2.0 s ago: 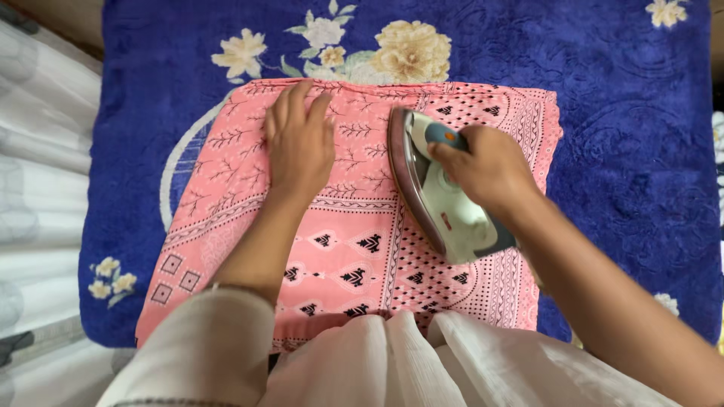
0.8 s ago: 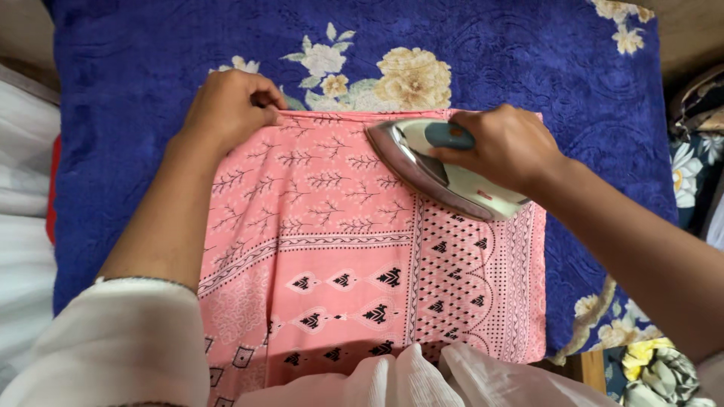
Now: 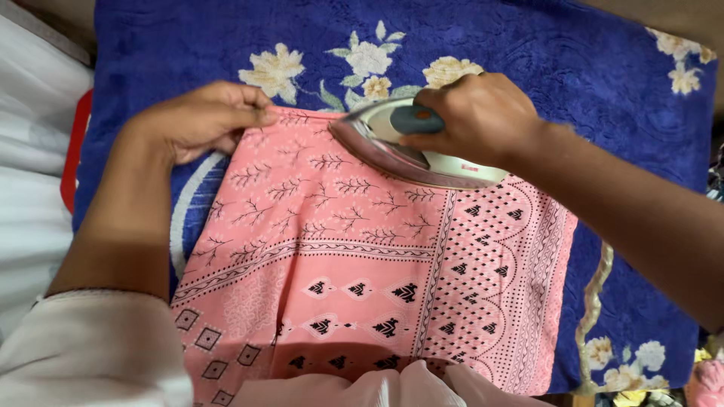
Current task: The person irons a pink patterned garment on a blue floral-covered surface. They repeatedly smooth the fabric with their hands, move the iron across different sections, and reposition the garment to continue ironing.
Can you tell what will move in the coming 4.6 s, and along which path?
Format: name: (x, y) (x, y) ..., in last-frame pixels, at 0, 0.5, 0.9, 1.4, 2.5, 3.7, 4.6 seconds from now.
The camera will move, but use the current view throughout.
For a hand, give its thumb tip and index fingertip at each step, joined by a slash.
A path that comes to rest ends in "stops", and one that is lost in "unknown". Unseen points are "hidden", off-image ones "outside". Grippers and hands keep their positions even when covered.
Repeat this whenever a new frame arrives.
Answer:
white and teal clothes iron: (421, 145) (397, 150) (391, 148) (362, 152) (353, 134) (380, 172) (412, 194)
pink patterned garment: (371, 249) (357, 250) (361, 240) (363, 240) (368, 234) (364, 238) (369, 242)
left hand: (272, 120)/(277, 125) (228, 116)/(227, 116) (235, 95)/(231, 92) (231, 90)/(231, 92) (230, 93)/(224, 96) (237, 86)/(232, 91) (239, 91)/(233, 97)
right hand: (409, 145)/(427, 113) (394, 167)/(402, 127) (376, 145)/(396, 117) (346, 145)/(368, 118) (326, 108)/(359, 93) (353, 150)/(385, 157) (394, 171)/(429, 184)

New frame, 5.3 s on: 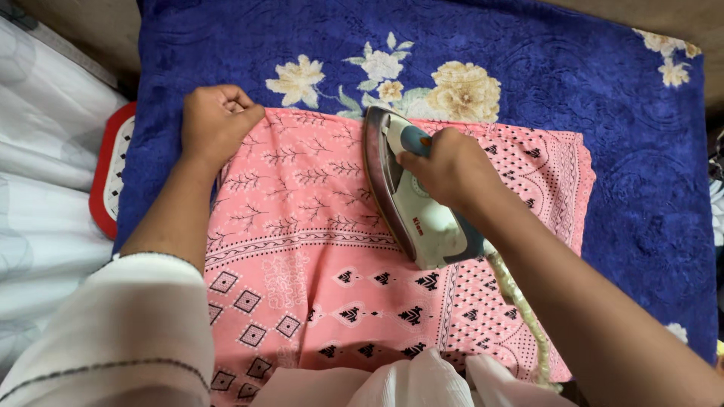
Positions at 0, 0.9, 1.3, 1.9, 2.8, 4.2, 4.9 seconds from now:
white and teal clothes iron: (421, 190) (454, 194) (478, 226) (489, 208) (511, 232) (566, 186) (590, 218)
left hand: (260, 108)/(255, 113) (369, 144)/(356, 105) (368, 145)/(353, 101) (386, 162)/(354, 98) (384, 157)/(356, 94) (385, 152)/(360, 90) (406, 175)/(402, 132)
right hand: (401, 156)/(431, 165) (447, 154)/(471, 177) (472, 191)/(489, 217) (490, 170)/(505, 197) (537, 203)/(537, 218) (617, 140)/(611, 151) (622, 175)/(621, 194)

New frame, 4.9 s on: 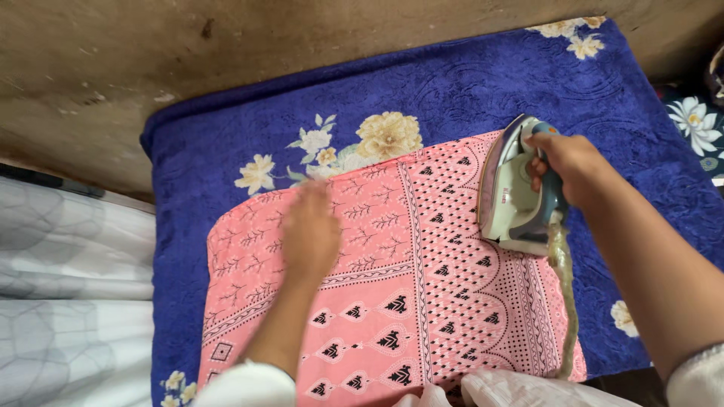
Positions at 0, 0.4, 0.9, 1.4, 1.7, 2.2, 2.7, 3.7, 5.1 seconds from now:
white and teal clothes iron: (520, 187) (540, 205) (537, 171) (520, 199) (443, 200) (340, 196) (259, 194) (445, 208) (373, 214)
left hand: (338, 213)/(324, 181) (410, 231)/(394, 200) (414, 232)/(384, 197) (343, 233)/(310, 200) (261, 233)/(229, 211) (220, 243)/(190, 221) (218, 249)/(186, 224) (211, 251)/(182, 225) (210, 252)/(183, 228)
right hand: (526, 138)/(533, 155) (534, 168)/(535, 183) (528, 132)/(528, 146) (497, 190)/(504, 191) (422, 198)/(433, 195) (325, 197)/(335, 190) (232, 187)/(242, 183) (441, 196)/(450, 199) (359, 205)/(371, 205)

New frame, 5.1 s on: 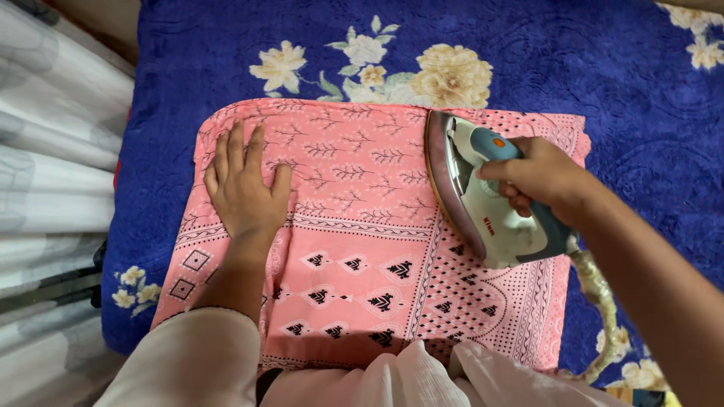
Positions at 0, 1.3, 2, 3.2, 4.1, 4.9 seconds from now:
white and teal clothes iron: (494, 190) (543, 251) (634, 212) (503, 248) (356, 164) (316, 160)
pink patterned garment: (371, 232) (371, 232) (418, 247) (377, 237) (371, 218) (366, 218)
left hand: (284, 165)/(260, 126) (360, 270)/(340, 216) (396, 339)/(391, 329) (336, 246)/(324, 214) (220, 166)/(225, 163) (178, 126)/(167, 127)
right hand: (482, 175)/(494, 179) (547, 247)/(550, 245) (634, 188)/(643, 193) (493, 239)/(496, 237) (343, 145)/(352, 146) (302, 148)/(313, 146)

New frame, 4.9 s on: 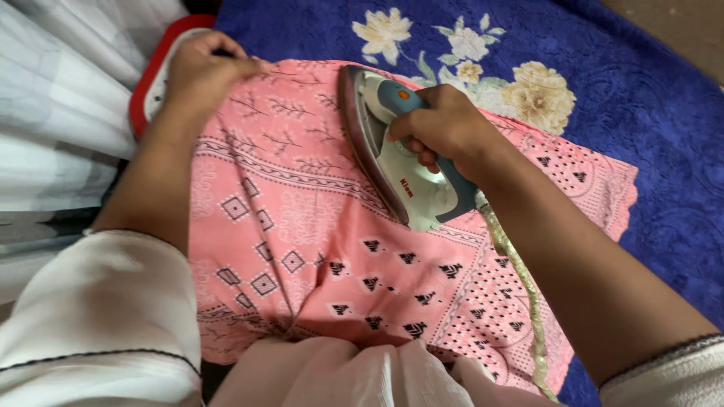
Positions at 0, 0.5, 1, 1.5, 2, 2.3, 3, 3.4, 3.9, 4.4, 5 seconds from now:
white and teal clothes iron: (404, 149) (398, 188) (453, 213) (576, 322) (617, 338) (640, 314) (610, 344) (617, 321) (644, 296) (568, 294) (595, 321)
pink patterned garment: (398, 215) (399, 229) (404, 232) (404, 232) (404, 232) (404, 232) (480, 237) (491, 246) (488, 251) (477, 250) (545, 278)
left hand: (257, 64)/(246, 60) (264, 73)/(253, 65) (367, 188)/(369, 143) (381, 216)/(379, 178) (488, 286)/(489, 245) (478, 279)/(485, 241) (656, 241)/(669, 245) (646, 227)/(654, 223) (591, 226)/(604, 207) (524, 173)/(523, 160) (650, 279)/(654, 290)
right hand: (395, 133)/(404, 134) (399, 195)/(382, 173) (454, 202)/(457, 195) (584, 308)/(582, 312) (628, 324)/(629, 330) (655, 293)/(659, 306) (616, 317)/(603, 318) (627, 300)/(613, 306) (674, 277)/(664, 284) (574, 278)/(568, 278) (612, 298)/(594, 311)

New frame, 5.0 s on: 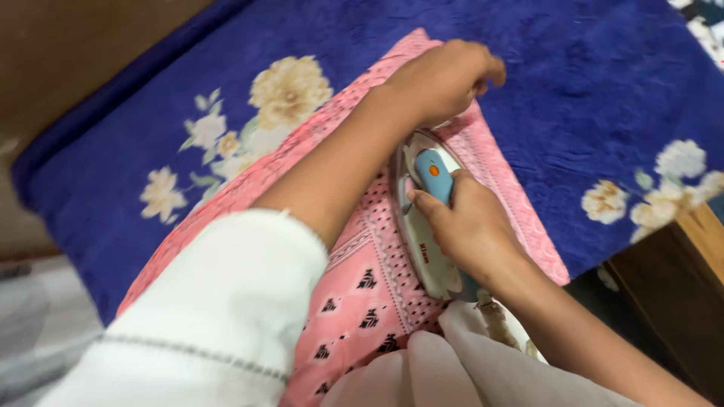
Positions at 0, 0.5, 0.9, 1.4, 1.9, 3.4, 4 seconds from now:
white and teal clothes iron: (436, 215) (446, 196) (481, 185) (472, 202) (481, 171) (442, 221) (436, 238)
pink patterned garment: (345, 254) (367, 229) (371, 220) (367, 224) (355, 239) (352, 275) (352, 275)
left hand: (468, 87)/(488, 84) (469, 96)/(479, 98) (473, 92)/(485, 96) (465, 109)/(483, 101) (411, 39)/(402, 31) (419, 221)/(412, 206) (463, 237)/(413, 206)
right hand: (411, 192)/(438, 198) (426, 185)/(457, 180) (468, 169)/(492, 171) (445, 197)/(471, 203) (476, 144)/(488, 155) (432, 178)/(427, 204) (541, 197)/(555, 202)

